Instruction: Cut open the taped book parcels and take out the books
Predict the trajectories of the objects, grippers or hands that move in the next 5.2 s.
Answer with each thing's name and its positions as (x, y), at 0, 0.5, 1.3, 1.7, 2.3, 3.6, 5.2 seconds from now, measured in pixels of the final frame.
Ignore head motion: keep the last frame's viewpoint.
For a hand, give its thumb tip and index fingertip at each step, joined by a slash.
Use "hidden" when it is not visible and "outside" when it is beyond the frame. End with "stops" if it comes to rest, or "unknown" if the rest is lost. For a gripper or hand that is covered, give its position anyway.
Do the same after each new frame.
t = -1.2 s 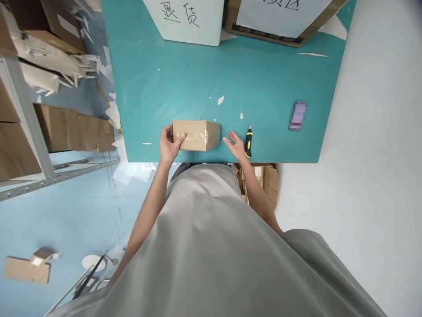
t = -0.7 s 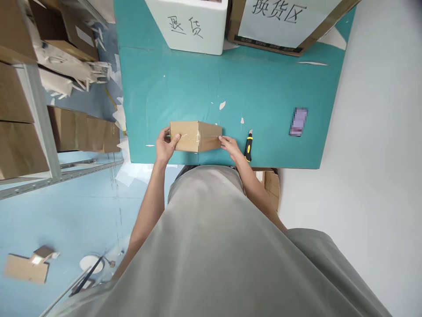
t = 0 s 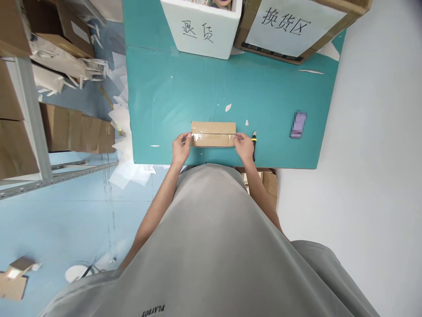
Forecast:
small brown cardboard parcel: (214, 134) (214, 138) (213, 141) (214, 140) (216, 143) (211, 137) (215, 153)
white foam wrapping sheet: hidden hidden hidden (213, 141) (213, 141) (213, 135) outside
pink book: hidden hidden hidden hidden hidden (220, 141) (201, 143)
left hand: (191, 134)/(191, 135) (191, 134)/(190, 140) (194, 136)/(190, 147) (195, 137)/(193, 147) (208, 148)/(205, 131) (205, 142)/(202, 145) (49, 106)/(57, 117)
right hand: (234, 136)/(234, 135) (233, 140)/(232, 140) (231, 141)/(231, 144) (230, 141)/(229, 141) (224, 143)/(224, 133) (238, 140)/(239, 130) (215, 150)/(227, 143)

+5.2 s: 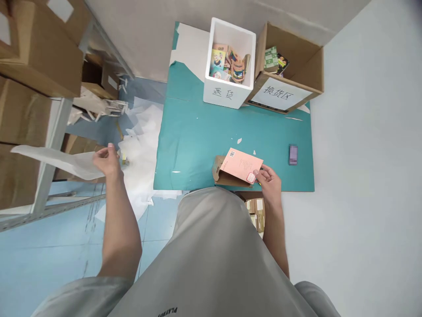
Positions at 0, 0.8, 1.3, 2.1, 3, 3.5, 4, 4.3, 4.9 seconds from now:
pink book: (241, 166) (248, 170) (260, 151) (252, 152) (254, 155) (245, 150) (254, 154) (249, 154) (250, 156)
left hand: (120, 137)/(118, 146) (246, 164)/(239, 161) (262, 168)/(254, 169) (258, 158)/(251, 155) (248, 152)/(242, 155) (254, 156)/(247, 151) (250, 152)/(246, 150) (251, 156)/(244, 153) (249, 153)/(241, 147)
right hand: (254, 170)/(258, 166) (266, 168)/(264, 162) (262, 165)/(262, 157) (272, 155)/(270, 149) (272, 156)/(264, 151) (265, 155)/(262, 149) (273, 155)/(265, 152) (270, 155)/(265, 148) (270, 157)/(262, 152)

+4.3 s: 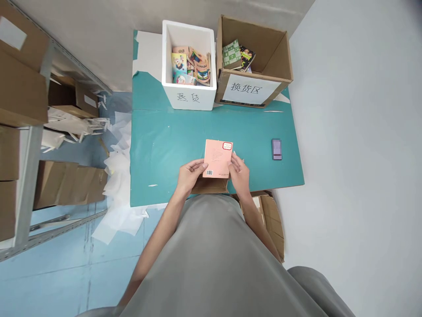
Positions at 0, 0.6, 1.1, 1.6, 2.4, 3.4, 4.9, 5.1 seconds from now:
small brown cardboard parcel: (211, 186) (211, 186) (211, 186) (211, 186) (211, 186) (209, 172) (212, 164) (211, 165)
pink book: (218, 159) (219, 161) (212, 169) (213, 166) (210, 161) (183, 59) stops
left hand: (209, 164)/(207, 161) (206, 162)/(202, 155) (204, 168)/(201, 169) (200, 167)/(201, 162) (200, 164)/(199, 157) (195, 183)/(193, 176) (204, 177)/(194, 175) (202, 177)/(191, 172)
right hand: (228, 161)/(228, 152) (228, 163)/(224, 158) (225, 168)/(219, 167) (226, 163)/(222, 158) (215, 157)/(214, 149) (222, 182)/(223, 174) (232, 168)/(231, 170) (230, 168)/(232, 168)

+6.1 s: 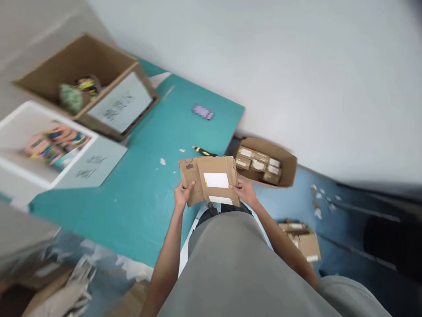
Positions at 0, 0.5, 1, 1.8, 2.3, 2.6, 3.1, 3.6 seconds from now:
small brown cardboard parcel: (209, 180) (252, 206) (297, 225) (300, 248) (300, 243) stops
left hand: (196, 182)/(192, 184) (269, 216)/(262, 208) (334, 259)/(327, 251) (336, 271)/(334, 266) (317, 264)/(311, 256) (318, 264)/(312, 257) (308, 232)/(304, 227) (266, 194)/(265, 190)
right hand: (228, 188)/(230, 186) (306, 251)/(300, 251) (349, 297)/(331, 285) (358, 308)/(348, 302) unknown

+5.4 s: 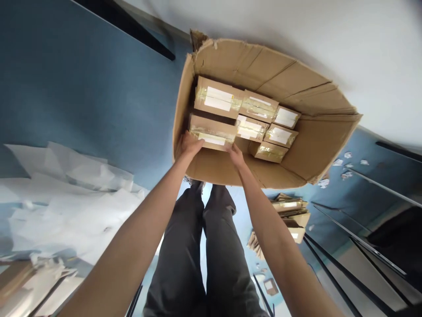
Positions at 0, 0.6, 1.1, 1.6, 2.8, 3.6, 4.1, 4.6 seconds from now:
taped parcel with narrow label: (212, 134) outside hidden outside stops

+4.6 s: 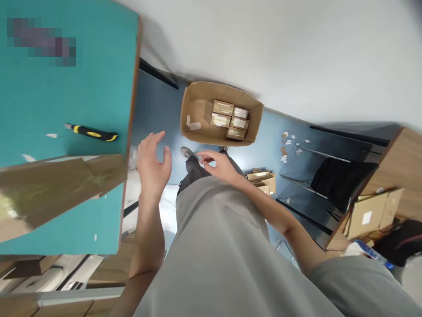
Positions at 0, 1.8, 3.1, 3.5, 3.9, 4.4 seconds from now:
taped parcel with wide white label: (41, 195) (41, 195) (41, 195) (5, 203) outside outside
small yellow-taped parcel: (236, 134) (235, 135) (72, 215) (78, 211) (12, 236) outside
left hand: (171, 149)/(166, 131) (229, 140)/(222, 136) (63, 223)/(36, 223) (97, 217)/(98, 214) unknown
right hand: (205, 163)/(194, 157) (244, 135)/(245, 136) (93, 236)/(102, 226) unknown

